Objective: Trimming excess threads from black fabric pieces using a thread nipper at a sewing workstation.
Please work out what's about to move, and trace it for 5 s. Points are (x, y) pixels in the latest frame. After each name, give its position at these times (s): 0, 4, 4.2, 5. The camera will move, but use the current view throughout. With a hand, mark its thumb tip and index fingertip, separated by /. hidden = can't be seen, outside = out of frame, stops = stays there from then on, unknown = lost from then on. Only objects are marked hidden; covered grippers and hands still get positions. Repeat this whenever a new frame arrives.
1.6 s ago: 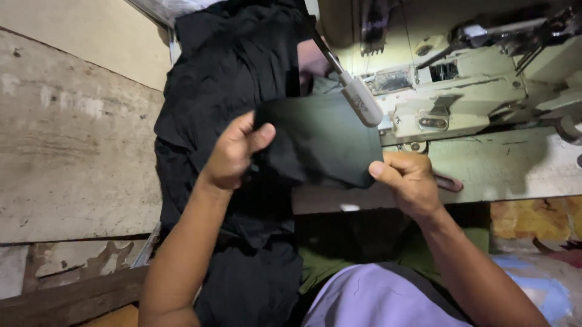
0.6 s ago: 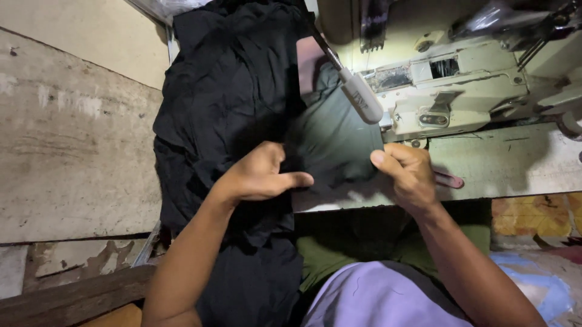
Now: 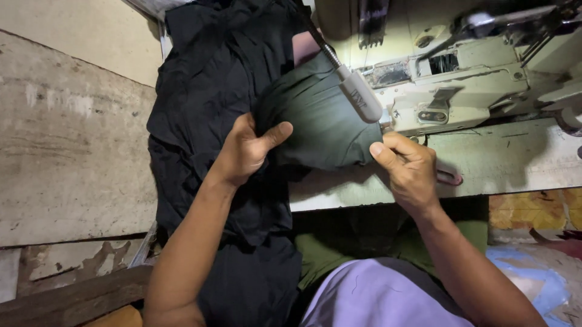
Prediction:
black fabric piece: (316, 118) (293, 98) (313, 122) (304, 130)
pink thread nipper: (446, 176) (446, 176) (436, 180) (429, 175)
left hand: (292, 125)/(294, 120) (310, 34)/(301, 21) (300, 95)/(305, 78) (299, 133)/(300, 150)
right hand: (379, 146)/(375, 150) outside/(567, 189) (435, 184)/(438, 171) (444, 175)/(451, 174)

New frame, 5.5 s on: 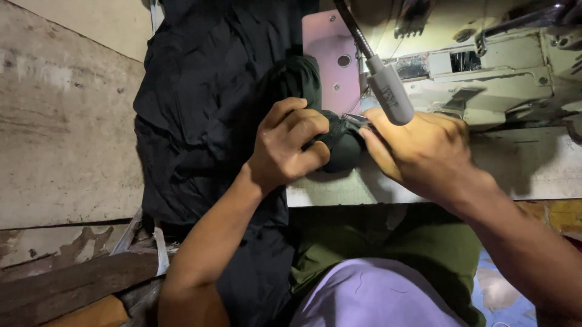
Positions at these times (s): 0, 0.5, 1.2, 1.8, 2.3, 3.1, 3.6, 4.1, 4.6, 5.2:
black fabric piece: (316, 114) (315, 112) (320, 121) (312, 115) (309, 118) (311, 121) (310, 122) (311, 119) (337, 140) (340, 143)
pink thread nipper: (362, 122) (377, 111) (388, 128) (365, 144) (372, 143) (365, 153) (366, 147) (390, 149) (418, 133) (400, 139)
left hand: (313, 128)/(314, 153) (303, 126)/(308, 154) (338, 147)/(316, 172) (339, 153)/(320, 177) (341, 164)/(317, 171) (332, 153)/(323, 179) (342, 158)/(316, 177) (339, 167)/(318, 177) (337, 101)/(332, 111) (362, 96)/(356, 109)
right hand: (364, 128)/(372, 120) (376, 121)/(394, 122) (384, 134)/(399, 148) (371, 144)/(370, 161) (378, 142)/(370, 149) (370, 154)/(378, 169) (373, 146)/(388, 166) (365, 142)/(362, 141) (385, 120)/(388, 129) (376, 135)/(386, 141)

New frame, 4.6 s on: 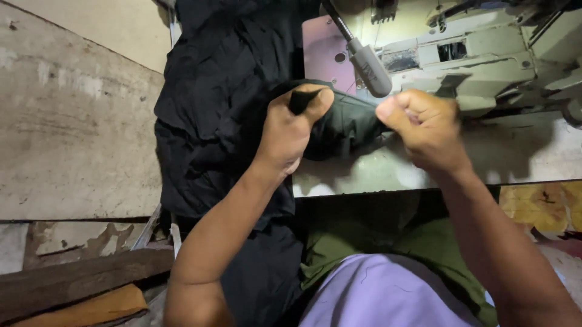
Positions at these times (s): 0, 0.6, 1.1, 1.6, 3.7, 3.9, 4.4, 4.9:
black fabric piece: (335, 125) (336, 127) (338, 127) (305, 135) hidden hidden hidden hidden
pink thread nipper: (409, 116) (390, 120) (390, 119) (415, 143) (433, 154) stops
black fabric piece: hidden hidden hidden hidden (210, 135) (210, 135) (263, 95) (212, 106)
left hand: (332, 89)/(328, 98) (353, 83)/(350, 95) (352, 90)/(351, 104) (342, 169)/(339, 172) outside (186, 214)/(180, 217) (241, 17)/(245, 20) (259, 165)/(259, 166)
right hand: (378, 106)/(381, 115) (369, 118)/(379, 123) (368, 115)/(376, 122) (405, 131)/(424, 149) outside (250, 232)/(251, 229) (285, 184)/(286, 183) (291, 177)/(290, 179)

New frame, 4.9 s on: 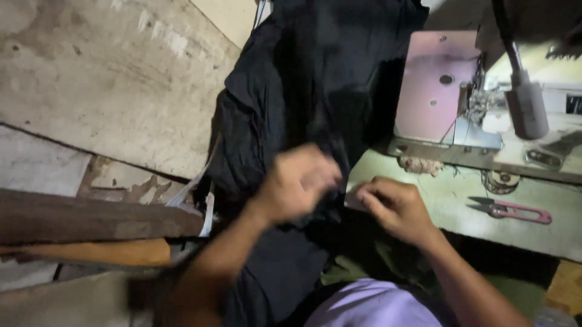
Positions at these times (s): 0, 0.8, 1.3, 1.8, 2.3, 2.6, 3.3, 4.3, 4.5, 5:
black fabric piece: (336, 109) (335, 147) (346, 185) (303, 289) (358, 264) (388, 215) (437, 261) (445, 180) (447, 170) (436, 159)
left hand: (340, 175)/(337, 176) (316, 76)/(321, 69) (351, 191)/(337, 206) (360, 297)/(373, 270) (369, 210)/(367, 200) (412, 152)/(408, 158) (422, 201)/(422, 200) (461, 104)/(451, 101) (448, 88)/(455, 81) (457, 78)/(449, 75)
right hand: (359, 195)/(356, 196) (383, 204)/(384, 201) (381, 165)/(373, 146) (353, 326)/(376, 317) (430, 225)/(441, 243) (472, 164)/(455, 176) (439, 199)/(439, 191) (477, 176)/(470, 194) (484, 167)/(500, 199) (473, 163)/(495, 198)

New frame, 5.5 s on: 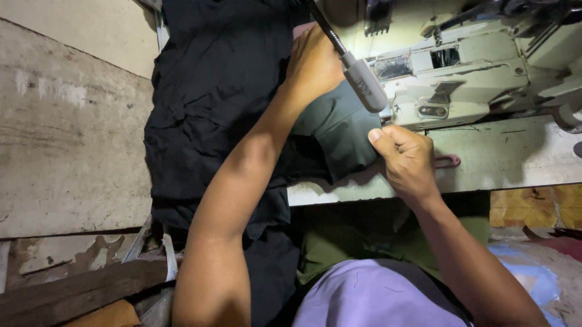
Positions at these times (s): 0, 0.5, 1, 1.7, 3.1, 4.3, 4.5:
black fabric piece: (332, 132) (340, 132) (332, 127) (336, 130) (334, 152) (315, 151) (316, 146)
left hand: (341, 51)/(338, 46) (333, 105)/(327, 93) (334, 154)/(320, 149) (319, 146)/(313, 143) (308, 188)/(287, 188) (276, 136)/(280, 129) (284, 129)/(287, 126)
right hand: (374, 132)/(397, 157) (377, 127)/(373, 140) (379, 149)/(386, 170) (383, 150)/(388, 169) (387, 147)/(395, 171) (377, 155)/(390, 180) (381, 158)/(388, 184)

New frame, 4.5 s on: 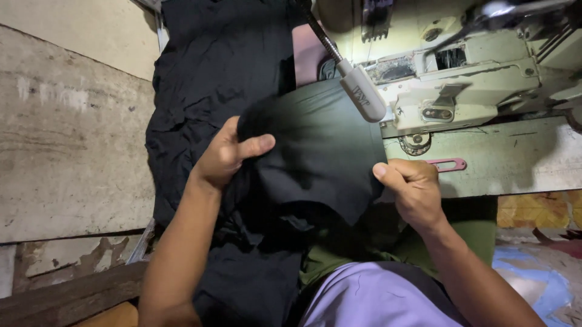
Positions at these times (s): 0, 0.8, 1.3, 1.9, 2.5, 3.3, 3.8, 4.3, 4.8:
black fabric piece: (314, 154) (313, 124) (323, 134) (331, 133) (328, 120) (334, 141) (326, 140) (328, 130) (332, 128)
left hand: (280, 139)/(283, 136) (340, 186)/(326, 171) (337, 177)/(344, 175) (327, 164)/(307, 170) (317, 118)/(305, 116) (303, 209)/(305, 204) (264, 168)/(271, 169) (289, 169)/(282, 158) (344, 259)/(326, 282)
right hand: (383, 165)/(389, 192) (373, 128)/(377, 155) (373, 164)/(373, 182) (383, 174)/(394, 195) (381, 130)/(383, 156) (394, 161)/(397, 185) (381, 155)/(398, 185) (380, 135)/(381, 158) (371, 142)/(389, 163)

